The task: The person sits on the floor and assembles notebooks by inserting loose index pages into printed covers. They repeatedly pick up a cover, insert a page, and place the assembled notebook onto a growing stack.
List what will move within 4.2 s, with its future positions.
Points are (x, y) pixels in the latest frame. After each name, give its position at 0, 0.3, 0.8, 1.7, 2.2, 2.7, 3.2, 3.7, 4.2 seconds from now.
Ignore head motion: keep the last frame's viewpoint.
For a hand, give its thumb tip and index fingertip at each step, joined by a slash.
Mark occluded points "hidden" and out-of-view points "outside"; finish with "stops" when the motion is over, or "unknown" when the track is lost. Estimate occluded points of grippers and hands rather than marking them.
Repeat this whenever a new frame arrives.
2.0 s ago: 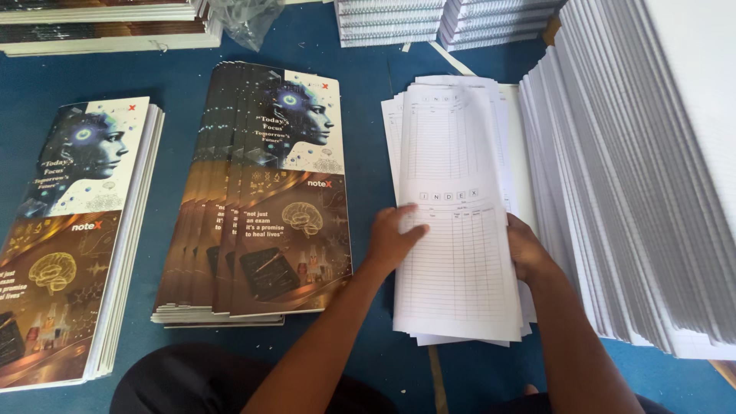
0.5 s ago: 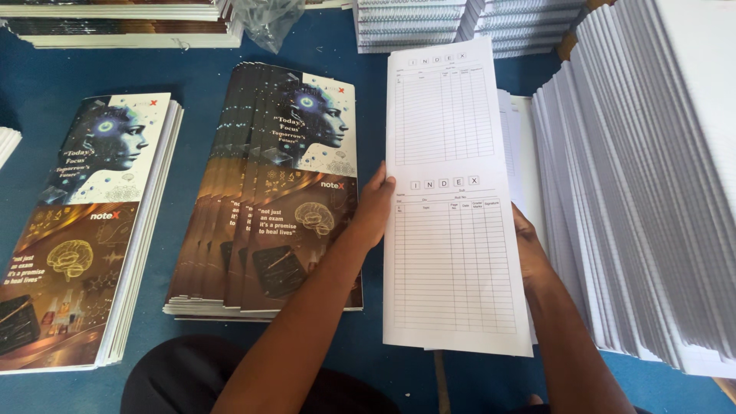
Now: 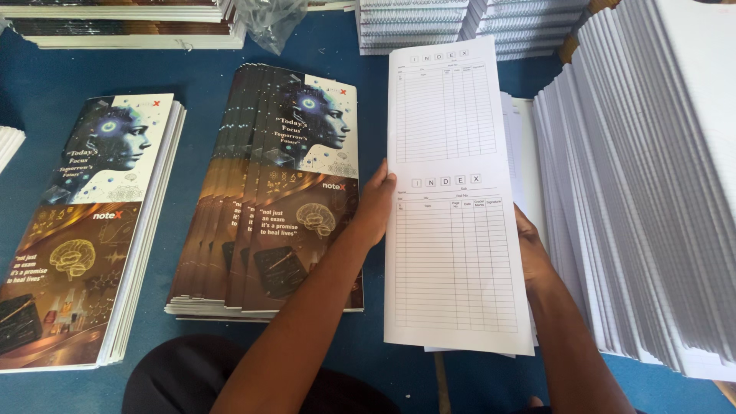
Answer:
folded index sheet with inner pages: (452, 189) (452, 188) (450, 186) (436, 195) (459, 204) (463, 213) (452, 235) (448, 236) (446, 239)
left hand: (392, 175)/(389, 160) (393, 173)/(392, 158) (385, 165)/(399, 167) (395, 162)/(401, 165) (417, 165)/(425, 166) (424, 175)/(432, 175) (419, 203)/(421, 207) (416, 267)/(394, 222) (414, 270)/(393, 223)
right hand: (477, 221)/(475, 204) (478, 219)/(478, 201) (478, 218)/(477, 204) (471, 210)/(470, 205) (482, 219)/(467, 231) (532, 196)/(499, 201) (479, 230)/(486, 227) (478, 232)/(482, 228) (467, 242)/(477, 229)

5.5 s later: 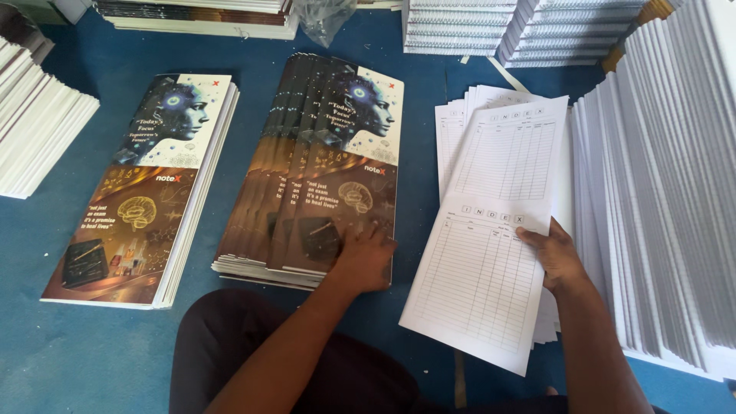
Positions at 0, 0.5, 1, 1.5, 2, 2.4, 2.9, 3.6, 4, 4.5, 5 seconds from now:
folded index sheet with inner pages: (491, 224) (492, 225) (493, 223) (469, 210) (450, 182) (458, 131) (476, 113) hidden hidden hidden hidden
printed noteX notebook cover: (348, 170) (359, 148) (365, 149) (370, 149) (367, 151) (380, 152) (398, 155) stops
left hand: (386, 288)/(394, 246) (395, 233)/(392, 233) (406, 228)/(388, 231) (409, 221)/(396, 225) (416, 230)/(406, 231) (425, 239)/(415, 238) (347, 146)/(331, 121) (339, 167)/(337, 145) stops
right hand: (517, 231)/(524, 217) (518, 233)/(528, 218) (518, 228)/(527, 214) (488, 214)/(496, 198) (440, 186)/(445, 174) (433, 175)/(433, 161) (446, 177)/(450, 157) (437, 170)/(436, 151) (440, 174)/(441, 162) stops

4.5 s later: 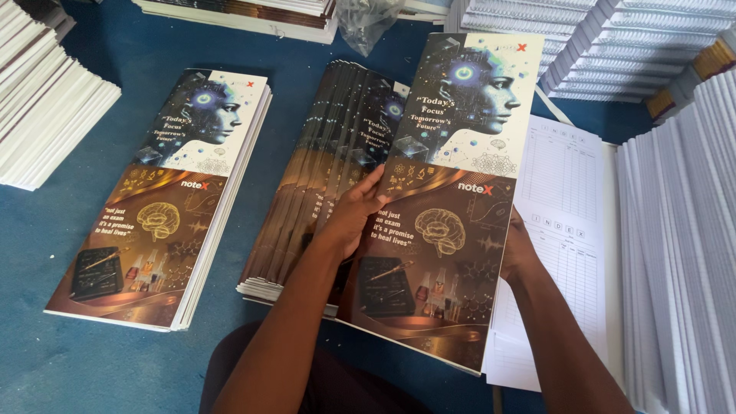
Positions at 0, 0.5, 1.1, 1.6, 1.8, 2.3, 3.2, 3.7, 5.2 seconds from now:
printed noteX notebook cover: (446, 186) (446, 185) (447, 185) (447, 184) (446, 181) (439, 188) (412, 210) (377, 155) (187, 183)
left hand: (385, 198)/(382, 167) (386, 197)/(381, 167) (388, 198)/(384, 167) (389, 199)/(385, 169) (390, 199)/(386, 170) (391, 204)/(377, 168) (380, 212)/(372, 184) (328, 159)/(328, 131) (142, 199)/(124, 174)
right hand: (484, 210)/(483, 198) (483, 210)/(483, 196) (486, 208)/(484, 196) (483, 208)/(478, 201) (483, 209)/(476, 201) (471, 207)/(472, 186) (449, 223)/(447, 213) (409, 169)/(409, 161) (212, 208)/(221, 196)

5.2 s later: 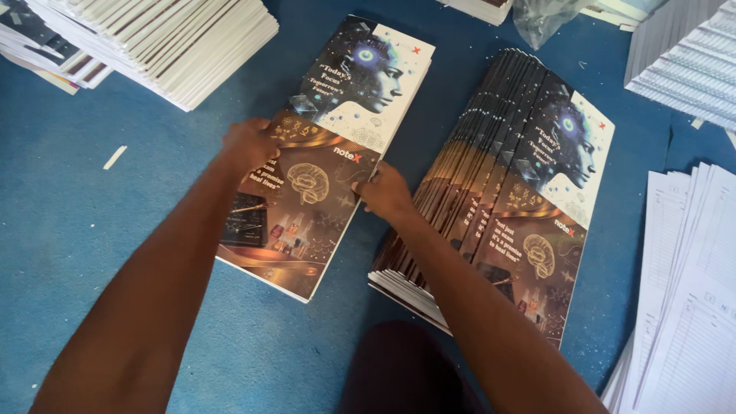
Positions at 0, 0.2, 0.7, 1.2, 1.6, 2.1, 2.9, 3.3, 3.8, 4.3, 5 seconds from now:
folded white index sheet: (701, 316) (701, 316) (701, 316) (701, 316) (701, 316) (701, 316) (701, 316) (701, 316) (702, 314) (725, 320) (711, 306)
left hand: (279, 151)/(266, 121) (278, 150)/(265, 122) (281, 149)/(275, 127) (298, 120)/(292, 109) (446, 166)/(436, 166) (581, 264)/(579, 247) (617, 402)/(659, 390) (614, 409)/(637, 396) (623, 405)/(647, 393) (641, 336)/(617, 323) (610, 316)/(594, 305)
right hand: (353, 183)/(360, 171) (352, 183)/(363, 172) (354, 182)/(370, 165) (424, 170)/(442, 141) (542, 214)/(559, 183) (687, 328)/(709, 300) (666, 411)/outside (661, 408)/outside outside/(707, 412) (684, 404)/(720, 365) (641, 404)/(663, 356)

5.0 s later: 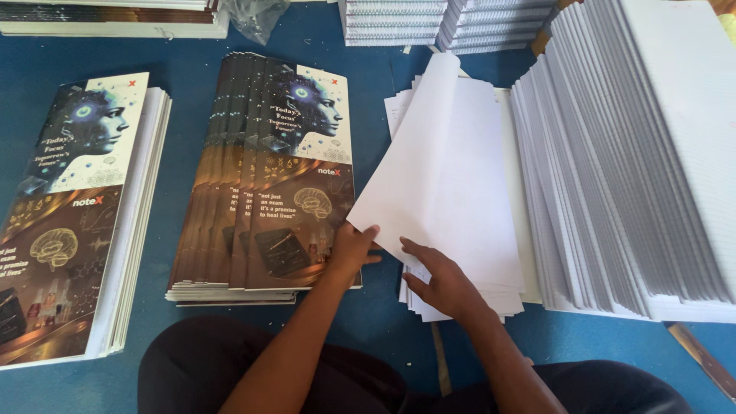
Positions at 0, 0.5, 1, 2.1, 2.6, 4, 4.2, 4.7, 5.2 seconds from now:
folded white index sheet: (439, 182) (422, 182) (412, 181) (416, 184) (423, 190) stops
bundle of ruled pages: (689, 129) (689, 129) (689, 129) (689, 129) (689, 129) (646, 142) (640, 147) (612, 149) (586, 153)
left hand: (378, 226)/(376, 224) (347, 231)/(341, 208) (335, 262)/(332, 243) (349, 247)/(343, 233) (351, 249)/(346, 231) (618, 203)/(614, 206) (629, 203)/(623, 206) (569, 207)/(568, 197) (527, 223)/(525, 209)
right hand: (404, 278)/(402, 236) (432, 256)/(447, 231) (436, 265)/(445, 236) (479, 239)/(493, 208) (669, 199)/(723, 156) (669, 177)/(693, 184) (705, 180)/(731, 214) (668, 186)/(712, 224) (660, 154)/(659, 130)

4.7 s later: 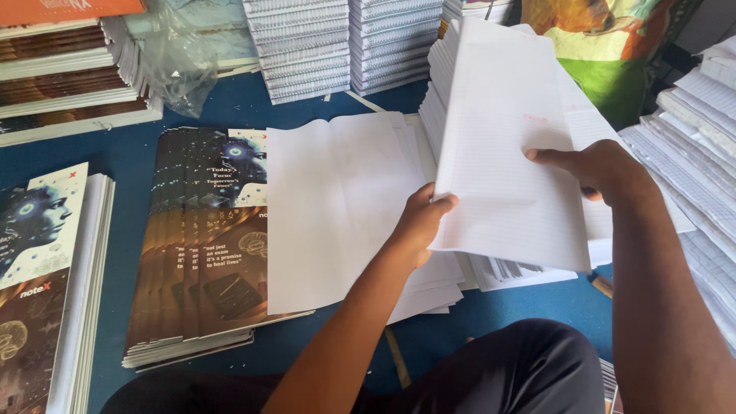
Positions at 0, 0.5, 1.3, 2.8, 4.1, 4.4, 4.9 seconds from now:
folded white index sheet: (343, 209) (343, 209) (333, 207) (344, 224) (331, 227) (331, 228) (334, 222)
bundle of ruled pages: (509, 144) (488, 151) (414, 188) (402, 221) hidden hidden hidden
left hand: (455, 197)/(459, 189) (427, 218)/(431, 207) (300, 276)/(248, 255) (313, 254)/(309, 240) (283, 216)/(277, 204) (277, 209)/(287, 207) (272, 193)/(288, 188)
right hand: (534, 165)/(579, 189) (510, 142)/(511, 123) (419, 190)/(419, 170) (386, 220)/(387, 205) (362, 230)/(356, 208) (365, 217)/(358, 210) (362, 216)/(356, 210)

